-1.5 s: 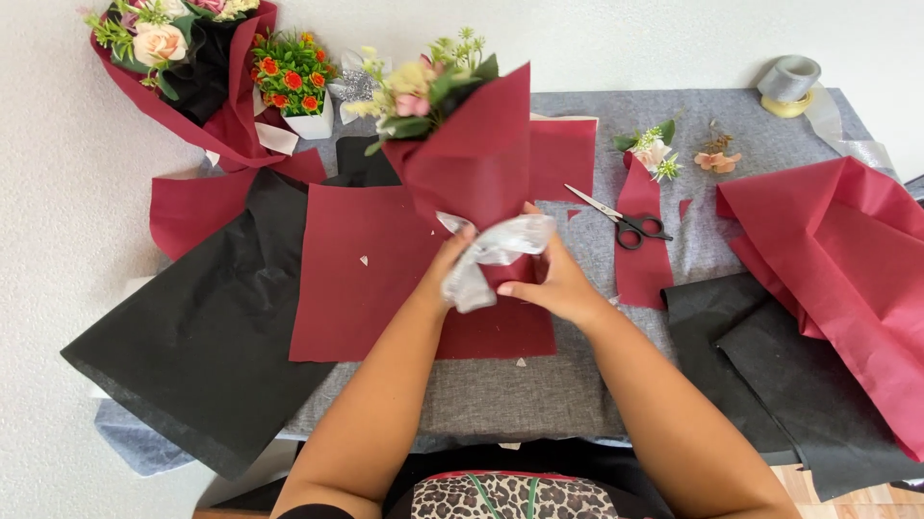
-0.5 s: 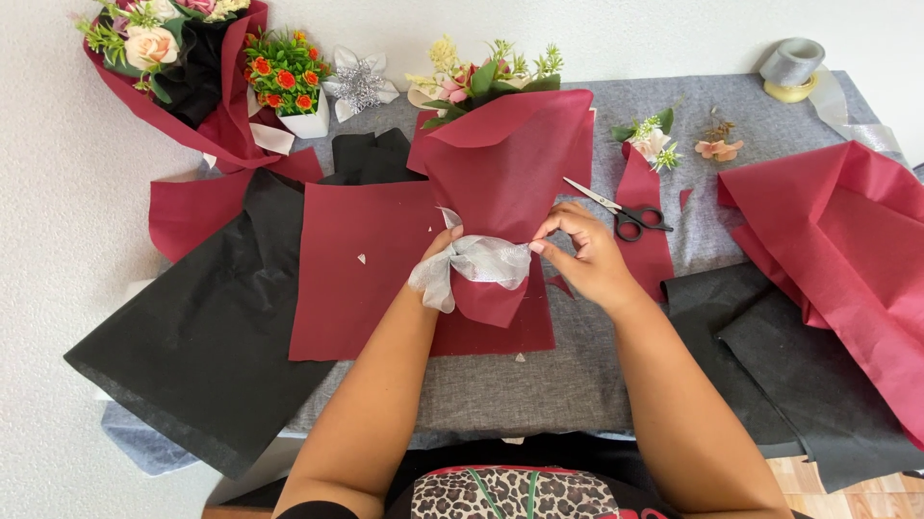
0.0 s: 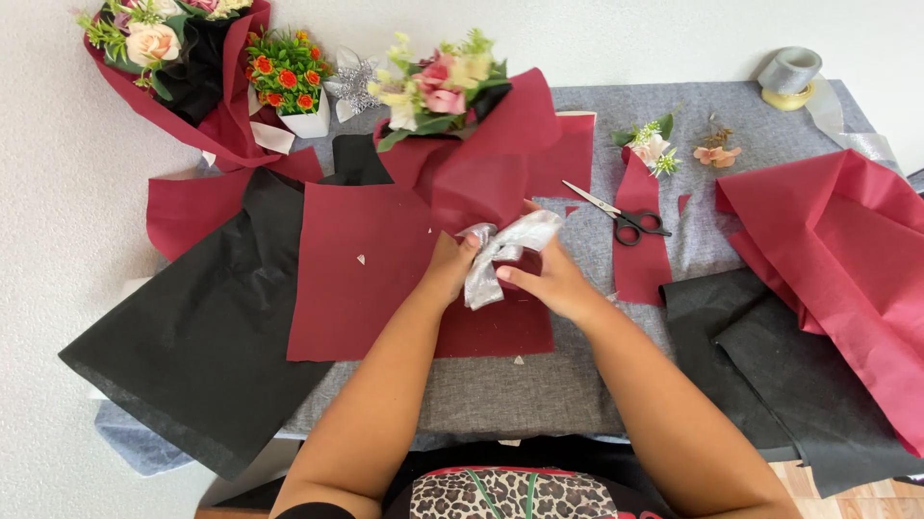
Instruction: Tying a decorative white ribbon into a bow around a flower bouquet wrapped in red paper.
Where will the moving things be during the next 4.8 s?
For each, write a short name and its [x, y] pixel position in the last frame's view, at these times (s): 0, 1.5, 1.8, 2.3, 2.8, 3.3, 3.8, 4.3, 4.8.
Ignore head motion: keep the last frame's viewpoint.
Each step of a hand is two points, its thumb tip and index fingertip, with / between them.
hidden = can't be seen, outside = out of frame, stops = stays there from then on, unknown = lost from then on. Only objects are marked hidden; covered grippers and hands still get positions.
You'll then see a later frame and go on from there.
small flower bouquet wrapped in red paper: [474, 170] [519, 158] [525, 155] [566, 145] [573, 146] [551, 153] [544, 171] [523, 161] [510, 171]
white ribbon: [494, 249] [551, 230] [551, 228] [548, 206] [542, 212] [528, 218] [529, 212] [519, 237] [506, 235]
left hand: [484, 232]/[479, 202] [482, 212]/[484, 216] [480, 209]/[481, 211] [518, 249]/[522, 239] [549, 279]/[516, 240] [519, 241]/[494, 243] [527, 274]/[493, 233] [495, 223]/[473, 193] [500, 221]/[471, 192]
right hand: [491, 269]/[524, 202] [564, 256]/[546, 259] [551, 256]/[541, 251] [548, 220]/[548, 217] [531, 221]/[536, 218] [525, 235]/[527, 217] [530, 224]/[537, 214] [514, 258]/[533, 212] [541, 218]/[542, 208]

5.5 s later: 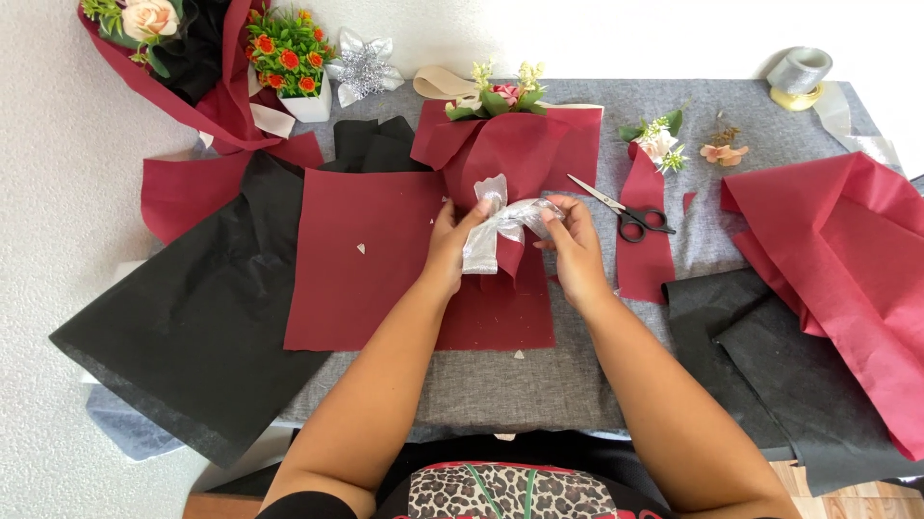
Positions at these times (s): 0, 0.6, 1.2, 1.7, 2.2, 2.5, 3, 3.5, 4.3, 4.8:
white ribbon: [502, 218] [512, 219] [509, 218] [509, 217] [510, 217] [520, 219] stops
left hand: [484, 206]/[458, 197] [488, 206]/[450, 172] [459, 196]/[439, 170] [457, 197]/[445, 179] [466, 198]/[466, 199] [473, 198]/[475, 206] [463, 195]/[466, 204] [462, 195]/[467, 204] [505, 223]/[508, 218] [529, 268]/[516, 215]
right hand: [547, 212]/[550, 199] [538, 219]/[540, 207] [560, 213]/[560, 198] [574, 213]/[574, 201] [567, 209]/[560, 205] [566, 201]/[554, 202] [599, 202]/[584, 196] [591, 205]/[581, 197] [556, 211]/[571, 201] [561, 207]/[575, 203]

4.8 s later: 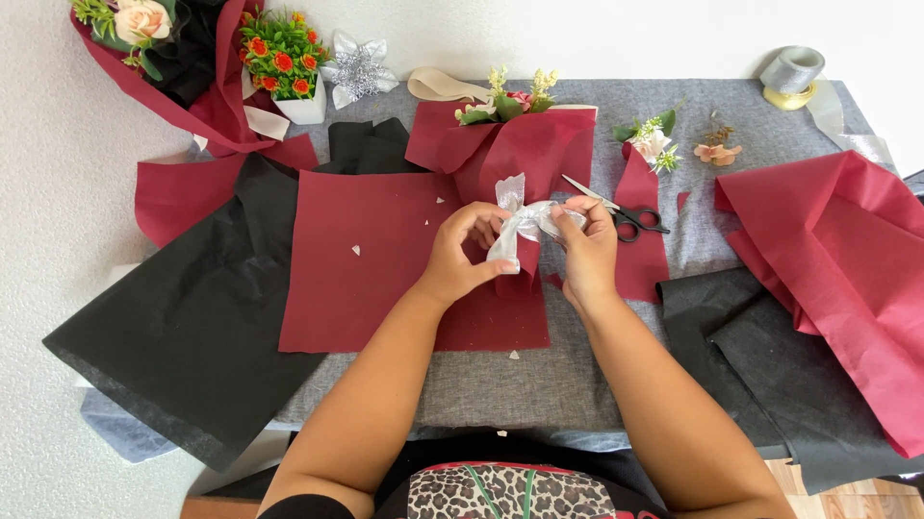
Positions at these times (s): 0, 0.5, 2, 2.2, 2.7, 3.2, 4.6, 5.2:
left hand: [522, 269]/[509, 216] [501, 235]/[507, 220] [497, 236]/[514, 213] [508, 238]/[513, 228] [492, 217]/[494, 212] [488, 212]/[487, 206] [492, 221]/[505, 230] [481, 218]/[503, 198]

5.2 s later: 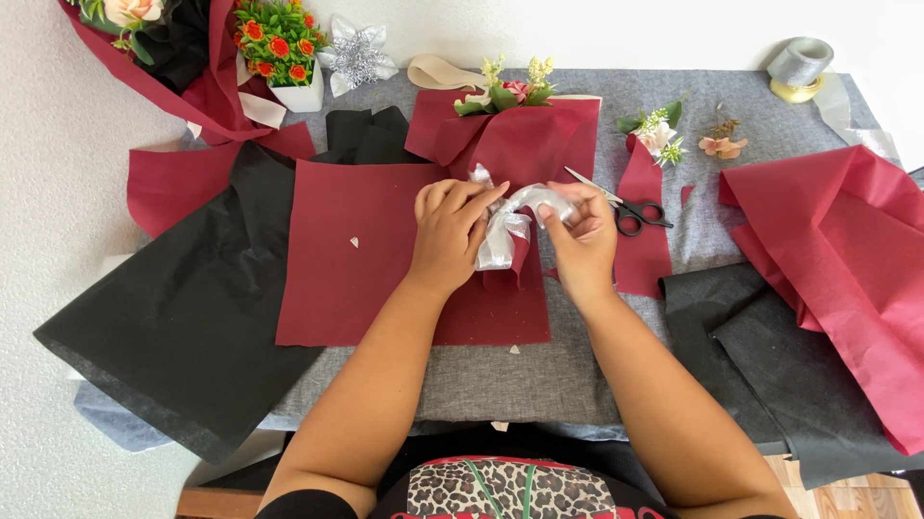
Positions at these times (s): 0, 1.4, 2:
left hand: [483, 211]/[506, 190] [493, 218]/[517, 214] [490, 222]/[489, 206]
right hand: [543, 206]/[563, 187] [482, 285]/[489, 256] [528, 240]/[519, 239]

